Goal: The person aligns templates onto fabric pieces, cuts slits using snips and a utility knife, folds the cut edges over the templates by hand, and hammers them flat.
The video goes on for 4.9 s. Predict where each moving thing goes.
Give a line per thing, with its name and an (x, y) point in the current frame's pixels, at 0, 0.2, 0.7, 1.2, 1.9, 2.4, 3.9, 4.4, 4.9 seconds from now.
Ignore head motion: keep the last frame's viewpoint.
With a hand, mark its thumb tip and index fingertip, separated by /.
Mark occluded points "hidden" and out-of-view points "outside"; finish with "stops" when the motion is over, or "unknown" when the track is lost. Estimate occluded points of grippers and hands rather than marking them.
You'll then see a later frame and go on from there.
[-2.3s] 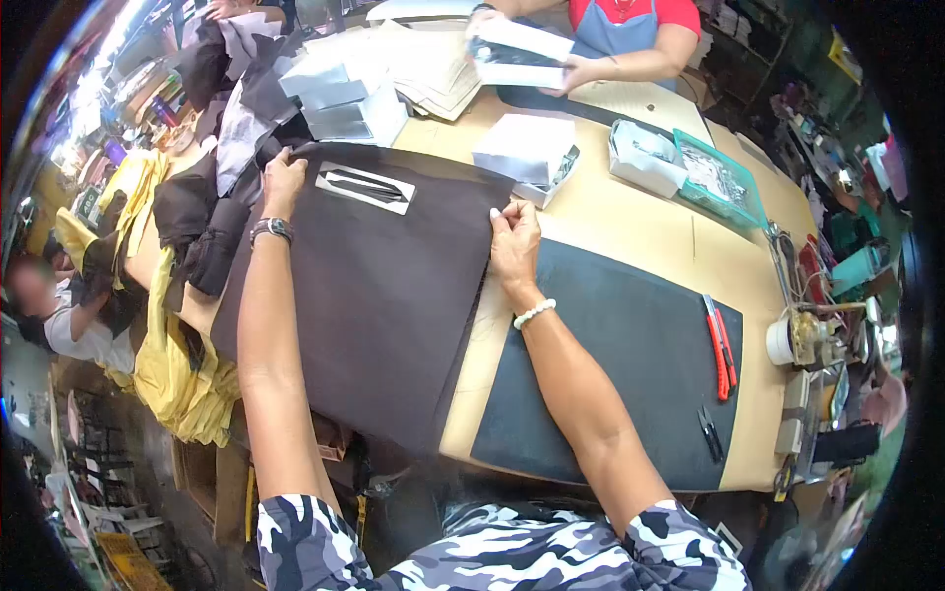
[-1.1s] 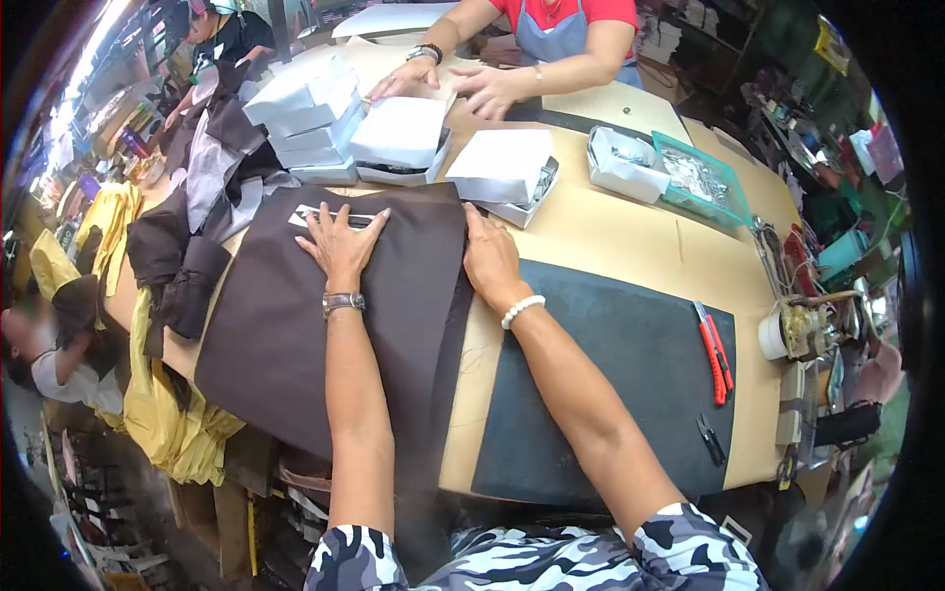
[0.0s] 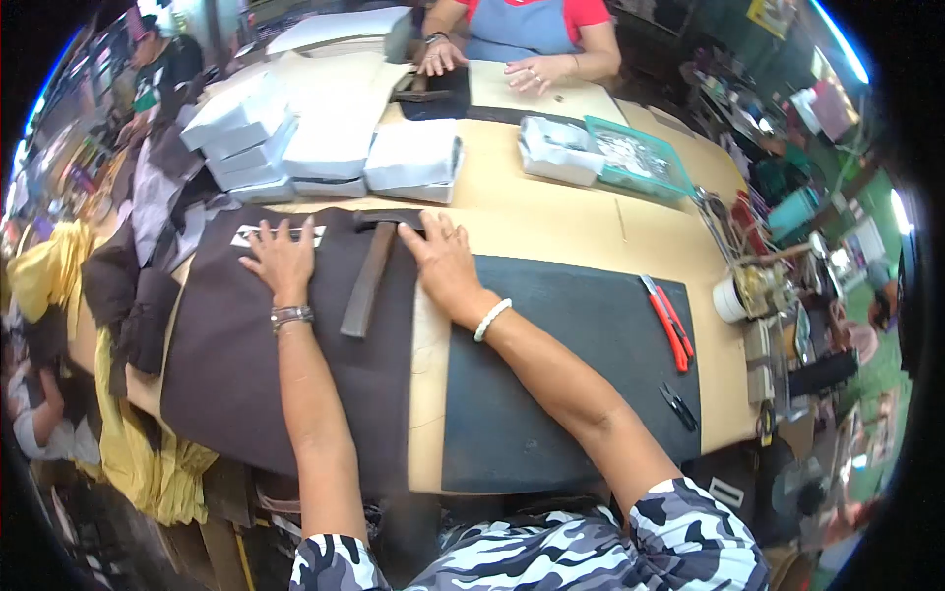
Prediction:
dark brown fabric panel with white template: hidden hidden (722, 547) (688, 559) outside outside (401, 402) (219, 401) (480, 397)
left hand: (310, 222)/(281, 220) (306, 224)/(282, 221) (283, 221)/(289, 193) (550, 404)/(546, 348) (575, 436)/(568, 392) (572, 434)/(567, 392) (236, 449)/(221, 415) (79, 194)/(73, 128) (587, 251)/(597, 212)
right hand: (426, 254)/(406, 227) (471, 358)/(450, 327) (683, 475)/(710, 459) (707, 514)/(723, 522) outside unknown

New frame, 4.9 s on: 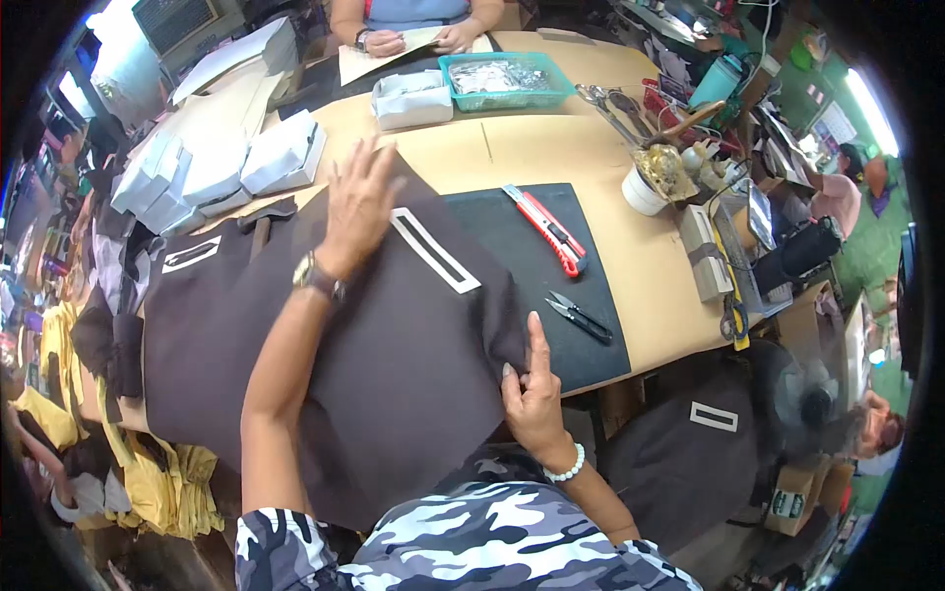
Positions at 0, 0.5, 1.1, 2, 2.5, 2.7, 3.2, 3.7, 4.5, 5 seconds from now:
red utility knife: (546, 229) (546, 229) (546, 229) (468, 272) (461, 283) (461, 284) (452, 271) (453, 269) (532, 308) (545, 252)
black thread snips: (579, 318) (579, 318) (552, 335) hidden hidden hidden hidden (546, 342) (546, 342) (536, 324)
left hand: (396, 180)/(390, 141) (456, 413)/(443, 345) (537, 416)/(528, 360) (422, 272)/(403, 227) (420, 272)/(402, 227) (420, 272)/(402, 228) (437, 287)/(403, 229) (441, 294)/(399, 229) (373, 248)/(321, 222) (317, 238)/(316, 249)
right hand: (510, 368)/(539, 312) (590, 328)/(605, 305) (562, 349)/(574, 329) (480, 296)/(471, 250) (483, 309)/(464, 266) (484, 309)/(463, 266) (474, 288)/(452, 255) (474, 273)/(452, 263) (546, 322)/(540, 283) (550, 324)/(559, 298)

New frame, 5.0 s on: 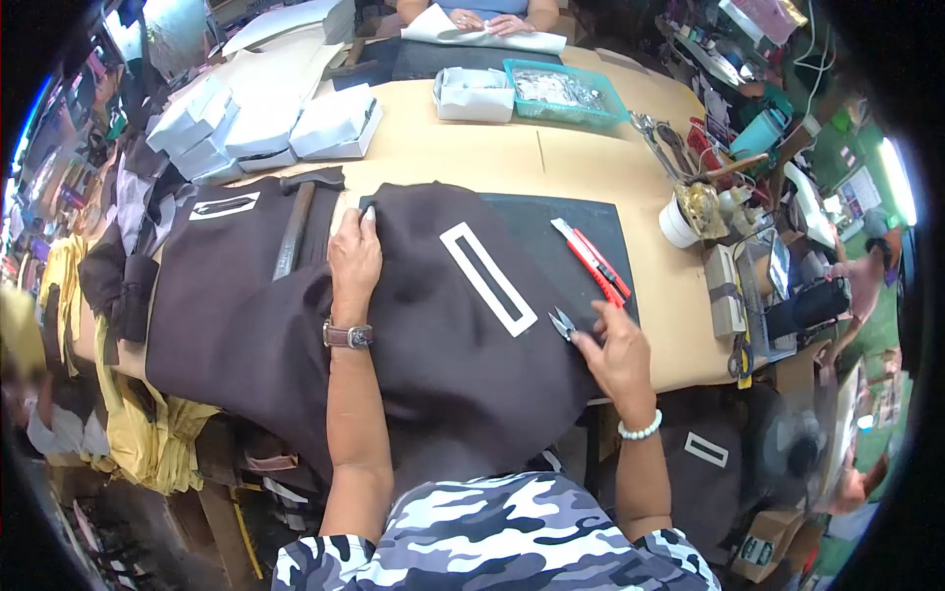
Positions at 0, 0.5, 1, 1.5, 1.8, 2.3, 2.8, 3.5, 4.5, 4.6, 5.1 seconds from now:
dark brown fabric panel with white template: (413, 332) (408, 365) (401, 381) (409, 370) (408, 367) (429, 367) (417, 367) (422, 373) stops
black thread snips: (571, 331) (538, 289) (524, 326) (548, 314) (551, 346) (537, 336) (536, 338) (538, 356) (562, 365) (553, 360) (569, 327)
left hand: (371, 211)/(366, 222) (421, 259)/(431, 262) (448, 285)/(449, 277) (502, 293)/(483, 291) (507, 286)/(481, 295) (516, 298)/(513, 297) (510, 305)/(510, 302) (514, 314)/(520, 314) (529, 307)/(531, 309) (534, 310)/(535, 310) (522, 325)/(532, 315)
right hand: (584, 334)/(596, 310) (541, 291)/(534, 271) (534, 309)/(515, 299) (567, 301)/(540, 292) (554, 330)/(551, 326) (542, 325)/(545, 331) (541, 336)/(547, 344) (551, 343)/(547, 352) (541, 359)/(554, 324) (554, 355)/(550, 325) (539, 329)/(545, 313)

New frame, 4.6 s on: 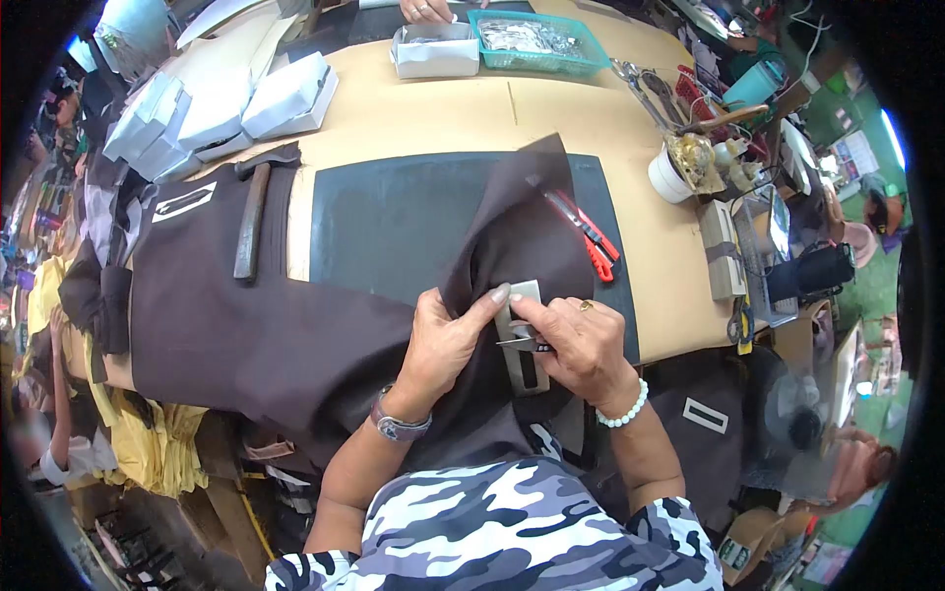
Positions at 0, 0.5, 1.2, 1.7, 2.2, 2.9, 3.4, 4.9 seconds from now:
dark brown fabric panel with white template: (406, 347) (399, 354) (402, 333) (177, 271) (386, 306) (382, 304) (375, 304) (391, 313)
black thread snips: (529, 343) (546, 304) (515, 356) (553, 305) (565, 324) (508, 328) (500, 323) (492, 313)
left hand: (502, 287)/(505, 285) (490, 305)/(502, 291) (410, 311)/(414, 192) (65, 159)/(58, 151) (498, 251)/(503, 245) (471, 293)/(477, 283) (466, 302)/(471, 293) (461, 292)/(454, 275)
right hand: (530, 336)/(522, 303) (510, 308)/(516, 289) (514, 362)/(503, 341) (553, 316)/(552, 296) (584, 309)/(560, 284) (515, 309)/(512, 303) (504, 312)/(504, 304) (507, 315)/(513, 304)

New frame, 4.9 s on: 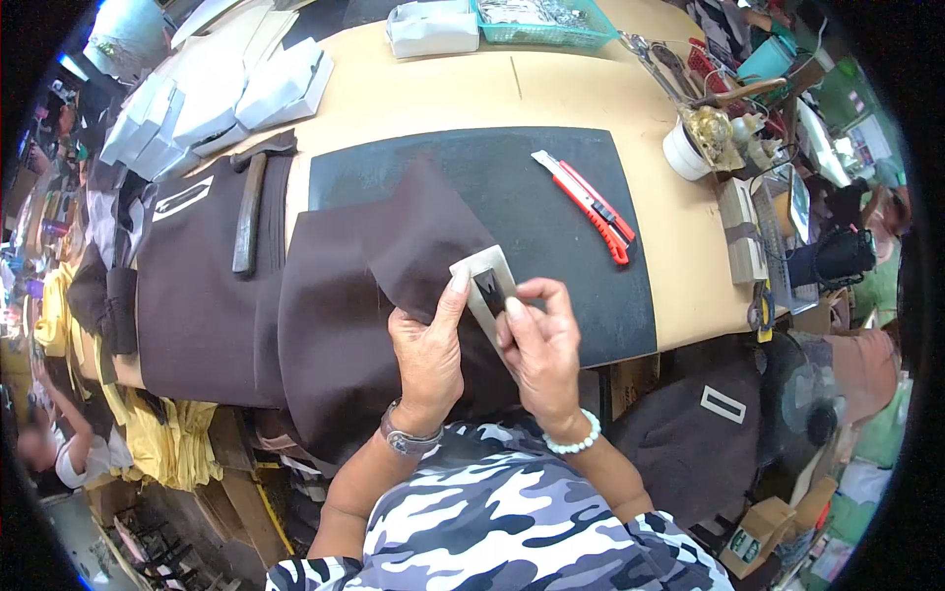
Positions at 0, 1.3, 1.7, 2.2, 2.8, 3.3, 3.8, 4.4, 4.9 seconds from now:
dark brown fabric panel with white template: (387, 303) (373, 312) (365, 302) (374, 319) (384, 330) (386, 320) stops
black thread snips: (498, 300) (593, 287) stops
left hand: (460, 279)/(452, 260) (448, 279)/(452, 261) (404, 253)/(404, 234) (458, 325)/(465, 296) (450, 309)/(455, 297) (447, 310)/(448, 298) (406, 292)/(393, 266) (403, 296)/(393, 266) (408, 303)/(404, 273)
right hand: (511, 303)/(519, 291) (495, 216)/(495, 207) (495, 331)/(500, 287) (511, 322)/(509, 285) (536, 350)/(524, 328) (480, 305)/(483, 252) (455, 289)/(459, 230) (375, 523)/(312, 478) outside

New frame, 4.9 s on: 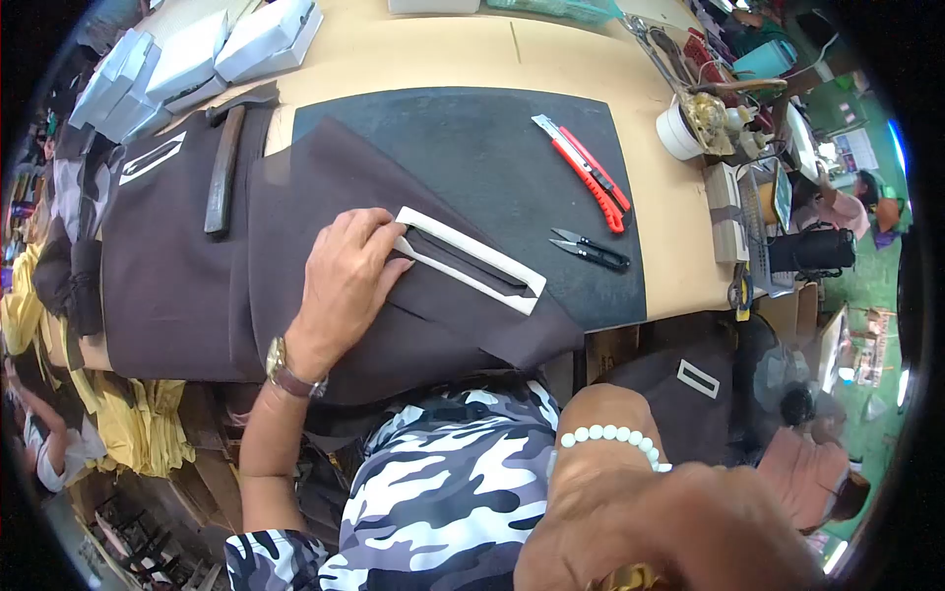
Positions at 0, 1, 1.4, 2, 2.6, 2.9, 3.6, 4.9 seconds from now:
dark brown fabric panel with white template: (384, 281) (398, 244) (414, 204) (446, 194) (390, 37) (384, 92) (379, 221) (379, 221)
left hand: (404, 262)/(402, 229) (405, 318)/(364, 268) (408, 199)/(410, 148) (421, 354)/(455, 314) outside unknown
right hand: outside (396, 91)/(399, 83) (598, 64)/(596, 66) (655, 28)/(656, 45) outside unknown

